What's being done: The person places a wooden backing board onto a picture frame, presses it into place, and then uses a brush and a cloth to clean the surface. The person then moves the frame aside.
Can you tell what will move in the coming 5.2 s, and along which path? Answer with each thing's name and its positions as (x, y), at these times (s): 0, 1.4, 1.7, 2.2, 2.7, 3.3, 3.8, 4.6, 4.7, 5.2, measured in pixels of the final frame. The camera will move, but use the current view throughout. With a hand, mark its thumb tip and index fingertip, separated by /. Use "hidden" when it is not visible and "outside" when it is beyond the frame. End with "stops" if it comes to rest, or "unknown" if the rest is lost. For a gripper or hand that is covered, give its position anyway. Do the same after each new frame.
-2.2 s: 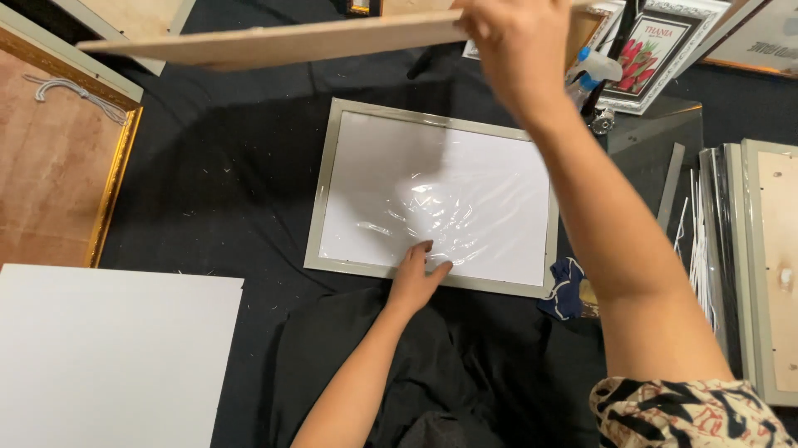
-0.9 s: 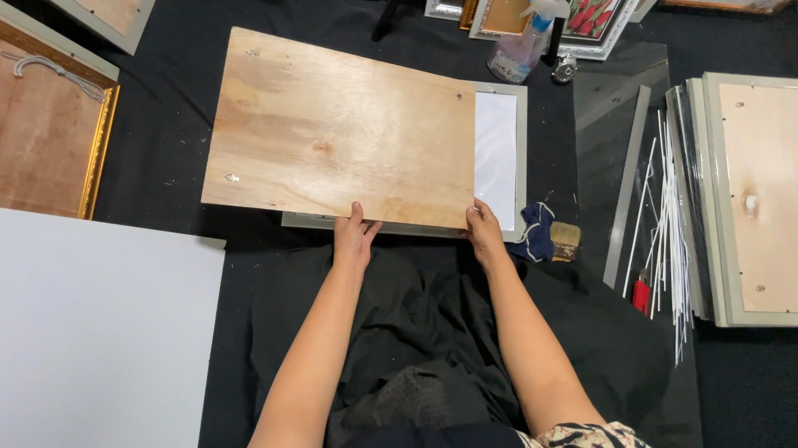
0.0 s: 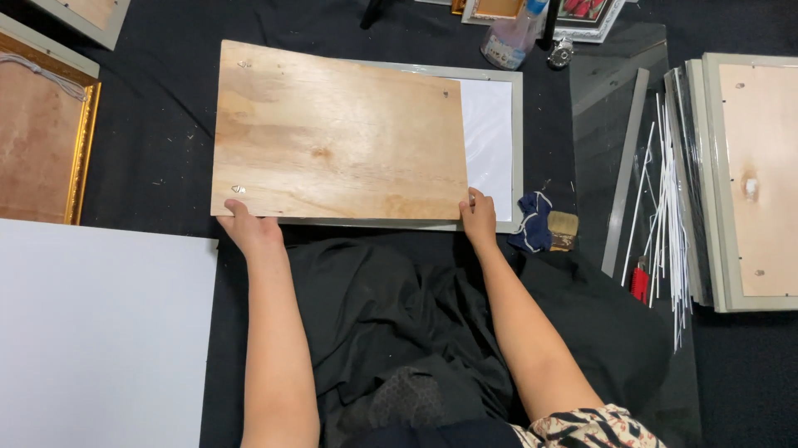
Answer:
plywood backing board: (342, 141) (386, 135) (391, 138) (394, 138) (396, 138) (395, 137) (393, 134) (399, 138) stops
left hand: (222, 198)/(211, 201) (278, 188)/(263, 188) (284, 195)/(274, 195) (287, 197)/(279, 195) (291, 193)/(269, 196) (287, 194)/(281, 178) (285, 184)/(281, 176) (295, 188)/(288, 181) (295, 189)/(289, 181) (304, 193)/(293, 181)
right hand: (459, 199)/(467, 189) (488, 198)/(499, 193) (490, 199)/(502, 194) (492, 200)/(505, 194) (492, 198)/(506, 192) (488, 198)/(504, 189) stops

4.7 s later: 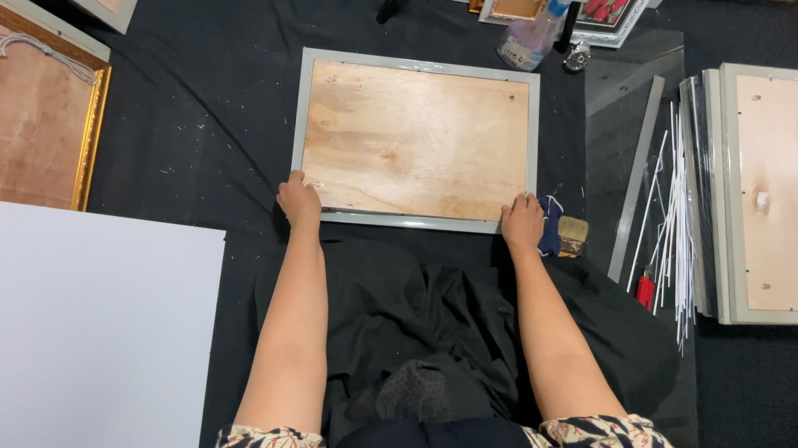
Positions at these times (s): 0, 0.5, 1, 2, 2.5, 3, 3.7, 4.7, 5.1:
left hand: (307, 187)/(302, 179) (317, 192)/(306, 180) (319, 185)/(304, 178) (293, 185)/(295, 181) (299, 175)/(293, 176) (306, 159)/(289, 167) (305, 157)/(288, 166) (310, 91)/(303, 92) (311, 85)/(299, 93)

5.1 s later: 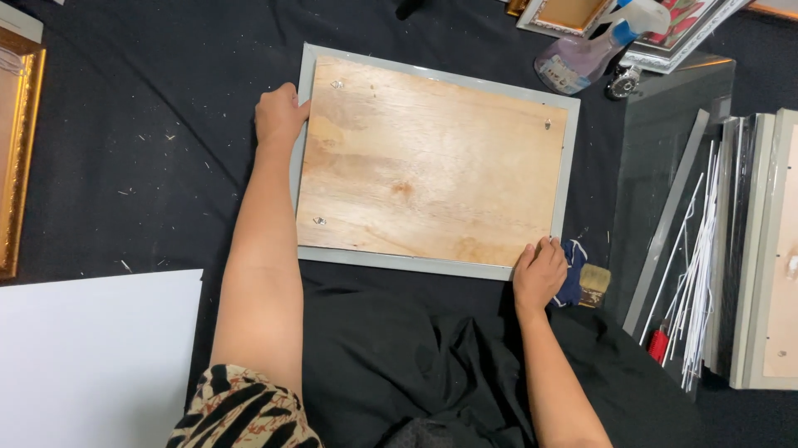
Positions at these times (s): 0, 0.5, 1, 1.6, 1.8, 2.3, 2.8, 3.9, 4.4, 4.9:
left hand: (309, 100)/(293, 110) (316, 100)/(291, 104) (307, 103)/(292, 103) (319, 133)/(306, 105) (321, 133)/(309, 104) (319, 133)/(305, 109) (299, 128)/(308, 112) (309, 102)/(307, 97) (309, 102)/(298, 102) (305, 102)/(301, 101)

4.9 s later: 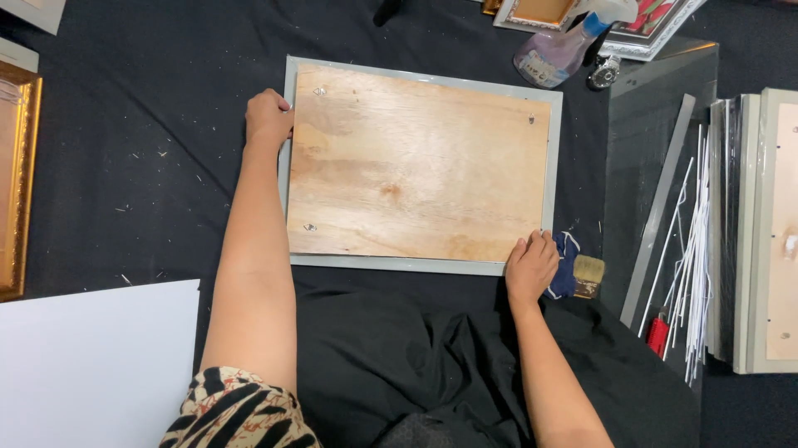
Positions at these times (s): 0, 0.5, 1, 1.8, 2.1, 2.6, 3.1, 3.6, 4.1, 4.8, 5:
left hand: (289, 111)/(285, 111) (303, 126)/(295, 106) (307, 128)/(298, 108) (281, 230)/(275, 218) (287, 232)/(286, 223) (304, 244)/(285, 218) (306, 235)/(285, 210) (308, 233)/(287, 206) (317, 232)/(299, 225) (320, 238)/(318, 240) (319, 239)/(317, 241)
right hand: (523, 237)/(535, 233) (523, 236)/(536, 233) (524, 237)/(537, 233) (513, 237)/(535, 231) (509, 242)/(534, 229) (498, 253)/(536, 231) stops

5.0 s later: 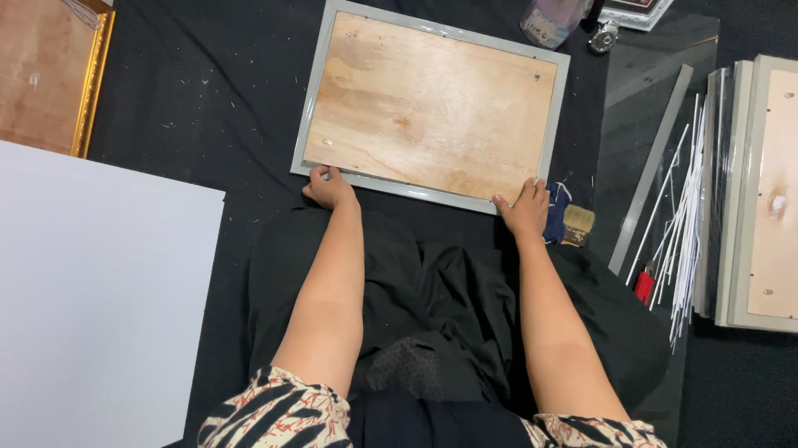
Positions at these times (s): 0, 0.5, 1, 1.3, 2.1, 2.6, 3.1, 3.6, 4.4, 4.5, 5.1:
left hand: (334, 169)/(331, 171) (332, 173)/(329, 175) (326, 174)/(326, 174) (307, 157)/(295, 146) (324, 154)/(306, 121) (346, 159)/(322, 126) (429, 185)/(420, 147) (416, 174)/(410, 139) (394, 163)/(392, 108) (393, 162)/(391, 110) (464, 266)/(465, 242)
right hand: (493, 197)/(531, 179) (493, 197)/(532, 179) (493, 197)/(531, 179) (493, 196)/(532, 178) (494, 195)/(532, 177) (495, 196)/(533, 178) (496, 197)/(535, 180) (493, 185)/(504, 170) (489, 185)/(509, 172) (490, 185)/(509, 172) (586, 221)/(603, 225)

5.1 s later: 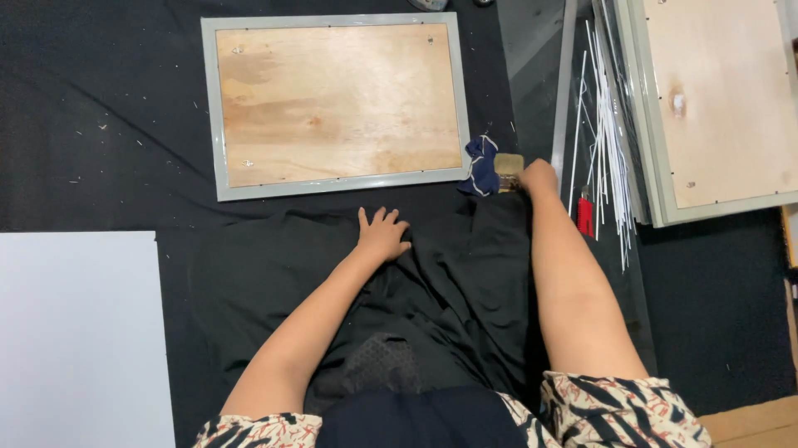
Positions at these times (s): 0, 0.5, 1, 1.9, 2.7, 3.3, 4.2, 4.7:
paintbrush with red-tipped handle: (511, 184) (542, 150) (408, 174) (475, 186) (473, 179) (471, 175) (382, 180) (381, 182)
left hand: (409, 245)/(404, 221) (401, 217)/(396, 206) (356, 184)/(361, 181) (391, 205)/(400, 171) (393, 197)/(408, 172) (394, 198)/(408, 172) (319, 215)/(320, 178) (319, 216)/(319, 178)
right hand: (515, 170)/(532, 170) (536, 139)/(548, 145) (428, 173)/(445, 154) (431, 179)/(435, 175) (423, 174)/(436, 176) (420, 167)/(432, 172) (339, 185)/(349, 176) (336, 181)/(352, 178)

